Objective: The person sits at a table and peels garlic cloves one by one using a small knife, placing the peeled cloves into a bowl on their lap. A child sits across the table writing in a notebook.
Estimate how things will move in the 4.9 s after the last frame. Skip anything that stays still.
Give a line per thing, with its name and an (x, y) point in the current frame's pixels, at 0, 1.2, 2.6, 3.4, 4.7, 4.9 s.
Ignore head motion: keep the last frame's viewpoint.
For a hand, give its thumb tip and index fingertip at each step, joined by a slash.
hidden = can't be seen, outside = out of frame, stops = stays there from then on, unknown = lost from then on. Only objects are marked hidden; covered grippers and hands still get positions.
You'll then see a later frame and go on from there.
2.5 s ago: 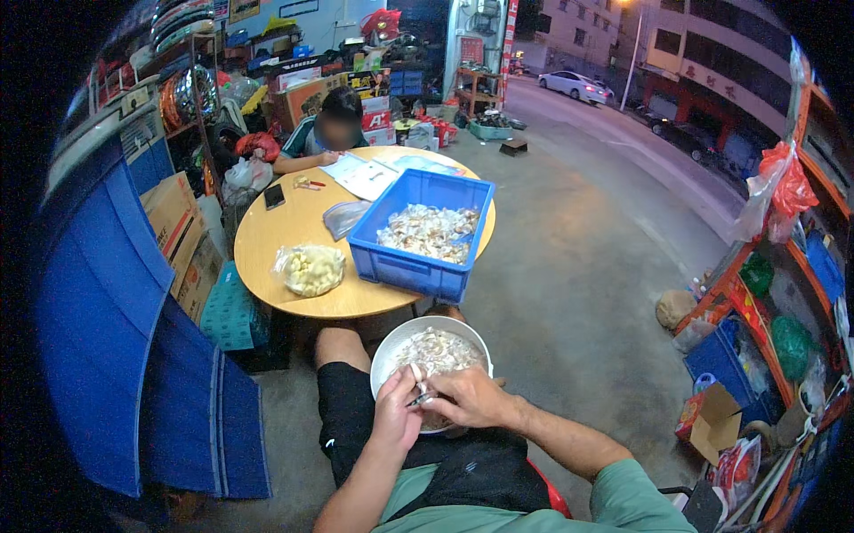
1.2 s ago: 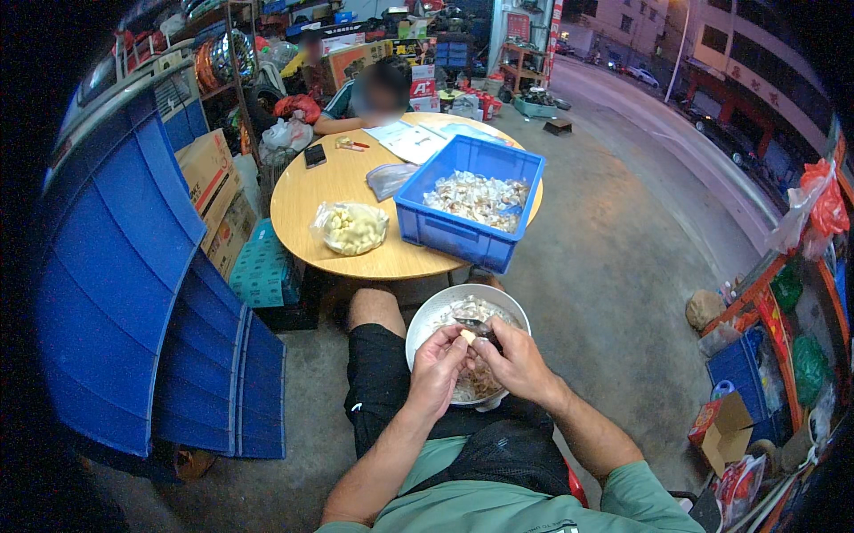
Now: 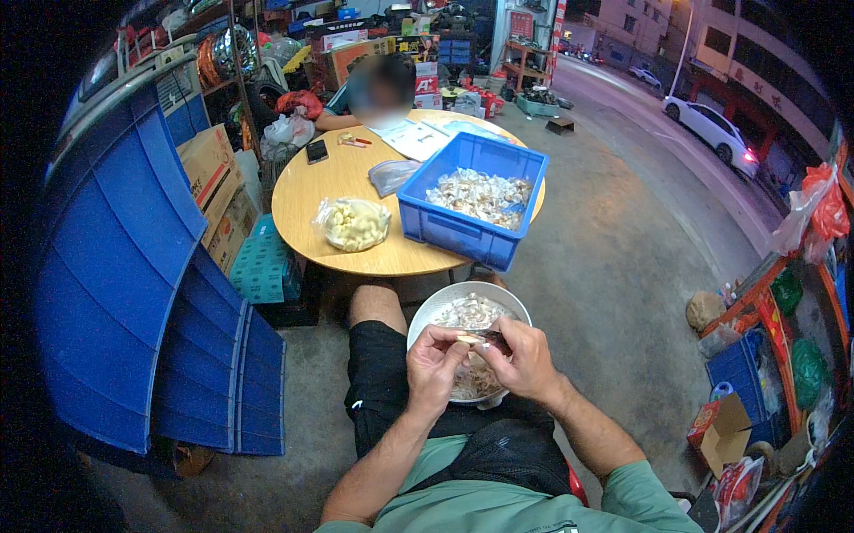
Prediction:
right hand: (481, 346)/(499, 343) (488, 345)/(504, 345) (494, 334)/(504, 334) (486, 344)/(501, 337) stops

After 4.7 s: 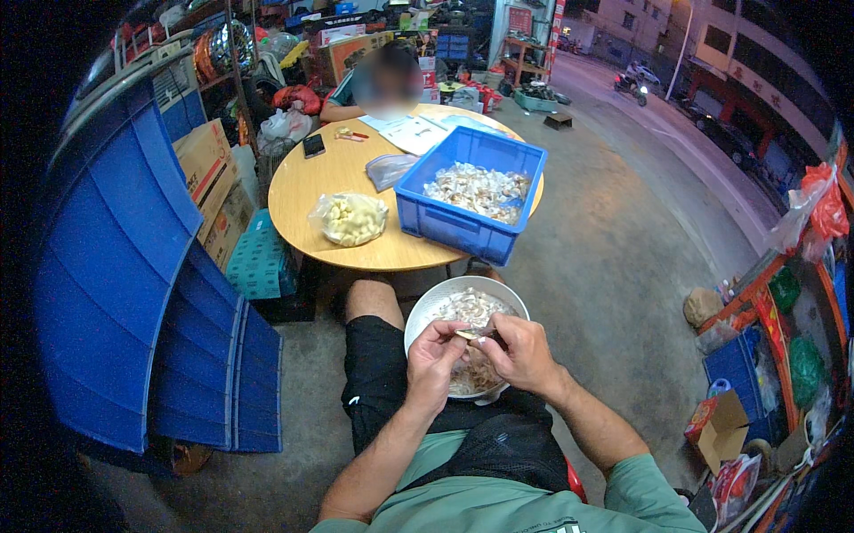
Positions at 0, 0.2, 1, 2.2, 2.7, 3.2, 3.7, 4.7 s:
small knife: (486, 334) (484, 336) (495, 318) (511, 318) (506, 318) (533, 329) (529, 326) (580, 431)
garlic clove: (466, 336) (465, 333) (457, 329) (403, 270) (333, 197) hidden hidden hidden
left hand: (463, 337)/(464, 326) (464, 337)/(464, 327) (455, 333)/(454, 326) (399, 274)/(395, 270) (333, 203)/(328, 197) (437, 407)/(445, 404) (445, 444)/(460, 438) (493, 458)/(520, 436)
right hand: (481, 343)/(497, 337) (481, 345)/(498, 341) (488, 333)/(499, 328) (506, 335)/(512, 332) (505, 335)/(509, 333) (529, 343)/(536, 342) (529, 338)/(534, 338) (576, 439)/(580, 445)

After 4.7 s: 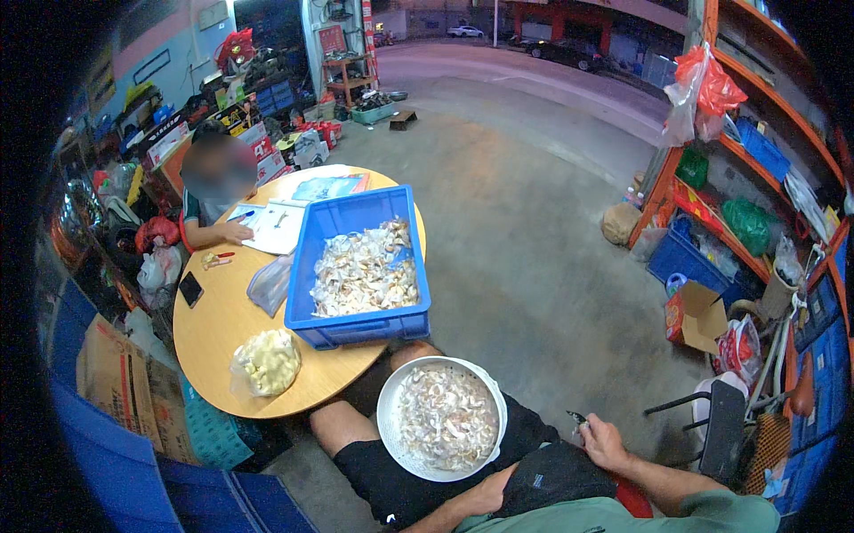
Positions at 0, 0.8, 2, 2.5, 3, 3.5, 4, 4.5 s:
small knife: (580, 420) (592, 425) (575, 419) (605, 433) (552, 363) (475, 354) (467, 364) (472, 371)
white colander bowl of garlic skins: (442, 418) (442, 418) (442, 418) (442, 418) (442, 418) (427, 408) (420, 426) (419, 424)
left hand: (525, 492)/(534, 461) (517, 487)/(533, 451) (516, 480)/(505, 468) (556, 455)/(550, 443) (441, 442)/(439, 431) (376, 426)/(367, 413) (372, 456)/(362, 445) (369, 449)/(358, 439)
right hand: (581, 429)/(588, 430) (595, 433)/(599, 435) (579, 425)/(584, 426) (609, 439)/(615, 439) (549, 366)/(550, 376) (479, 361)/(485, 367) (470, 367)/(472, 371) (475, 376)/(481, 381)

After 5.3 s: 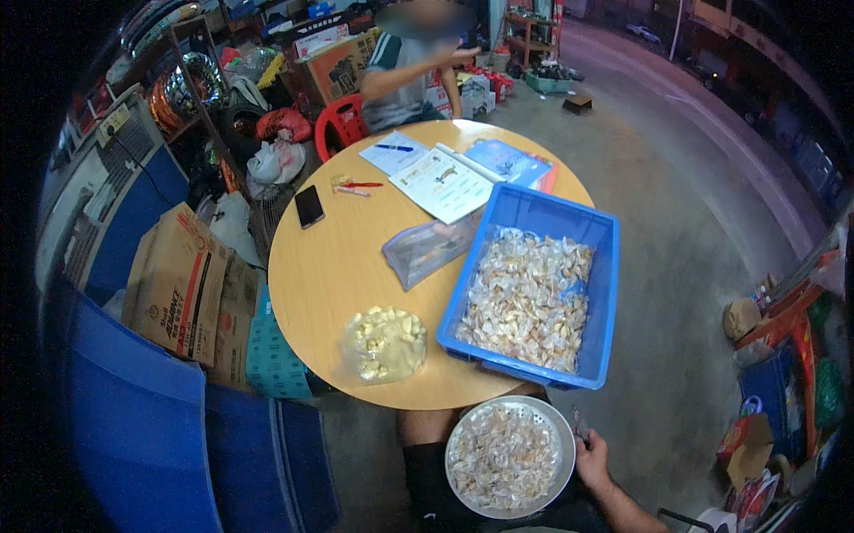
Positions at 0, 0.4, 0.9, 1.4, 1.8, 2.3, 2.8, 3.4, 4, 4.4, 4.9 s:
small knife: (582, 430) (595, 449) (628, 468) (613, 396) (622, 395) (611, 397) (614, 397) (617, 398) (625, 470) (624, 514) (631, 518)
garlic clove: hidden hidden hidden hidden hidden hidden (510, 299) (514, 391) hidden hidden hidden
left hand: outside/(433, 527) outside/(440, 529) outside (452, 444)/(451, 432) (512, 325)/(510, 320) (493, 328)/(494, 320) (512, 305)/(512, 296) (516, 396)/(517, 384) (537, 435)/(539, 427) (554, 440)/(556, 435) (553, 441)/(553, 431)
right hand: (577, 440)/(576, 436) (589, 455)/(588, 451) (618, 476)/(616, 472) (603, 411)/(599, 402) (611, 406)/(607, 398) (602, 411)/(597, 403) (605, 412)/(600, 404) (607, 411)/(602, 402) (619, 478)/(624, 476) (613, 522)/(614, 528) outside

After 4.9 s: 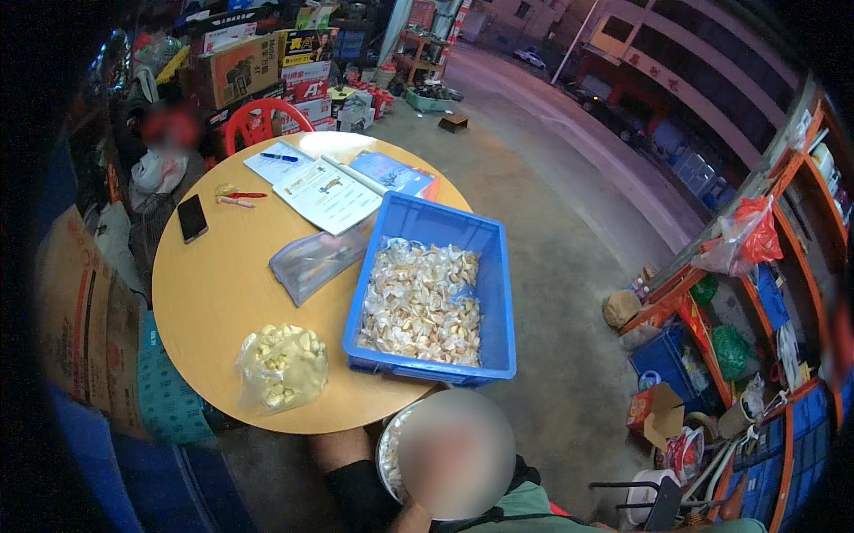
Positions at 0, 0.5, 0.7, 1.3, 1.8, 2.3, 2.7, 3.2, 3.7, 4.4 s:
small knife: (570, 494) (582, 494) (590, 438) (536, 436) (465, 427) (465, 425) (544, 379) (502, 369) (495, 361) (513, 368)
white colander bowl of garlic skins: (443, 457) (443, 457) (443, 457) (443, 457) (443, 457) (443, 457) (455, 458) (446, 455) (364, 437) (342, 415)
left hand: (477, 438)/(474, 429) (467, 443)/(465, 429) (458, 439)/(458, 427) (443, 452)/(431, 429) (450, 452)/(443, 438) (430, 455)/(427, 447) (395, 452)/(386, 449) (385, 467)/(372, 474) (312, 468)/(306, 475) (279, 432)/(273, 439)
right hand: (576, 515)/(579, 518) (577, 503)/(576, 508) (579, 444)/(576, 449) (487, 437)/(483, 426) (474, 440)/(478, 436) (474, 434)/(482, 431) (528, 389)/(531, 371) (491, 377)/(498, 366) (487, 367)/(497, 360) (504, 385)/(512, 357)

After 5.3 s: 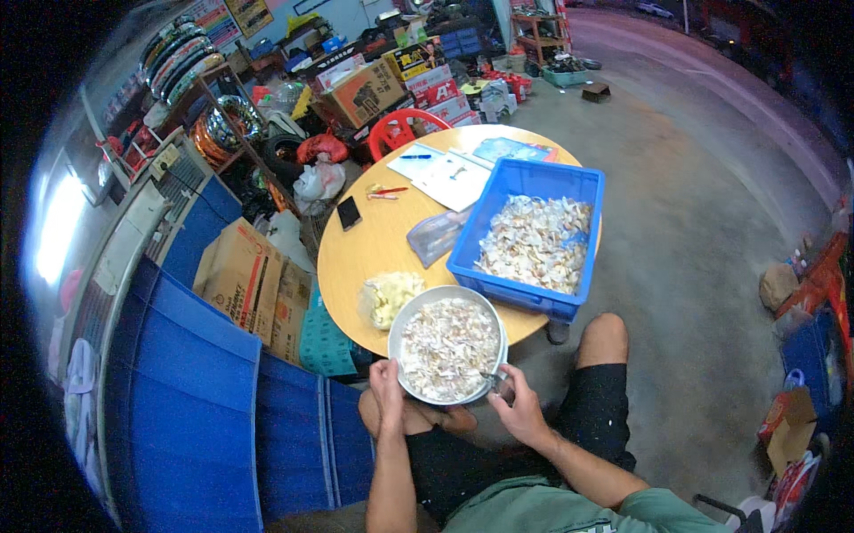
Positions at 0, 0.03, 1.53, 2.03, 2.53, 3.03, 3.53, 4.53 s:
small knife: (499, 382) (503, 381) (503, 302) (537, 358) (462, 333) (457, 324) (468, 329) (464, 335)
garlic clove: hidden hidden hidden hidden (445, 340) (454, 334) (463, 338) (455, 345)
left hand: (387, 361)/(388, 363) (393, 360)/(392, 361) (401, 357)/(401, 356) (385, 377)/(374, 366) (441, 347)/(438, 335) (451, 337)/(446, 335) (457, 342)/(452, 340) (456, 348)/(452, 339)
right hand: (491, 396)/(502, 370) (494, 396)/(505, 368) (502, 321)/(510, 283) (535, 370)/(535, 367) (471, 343)/(478, 338) (466, 332)/(476, 324) (475, 336)/(484, 329) (468, 343)/(479, 333)

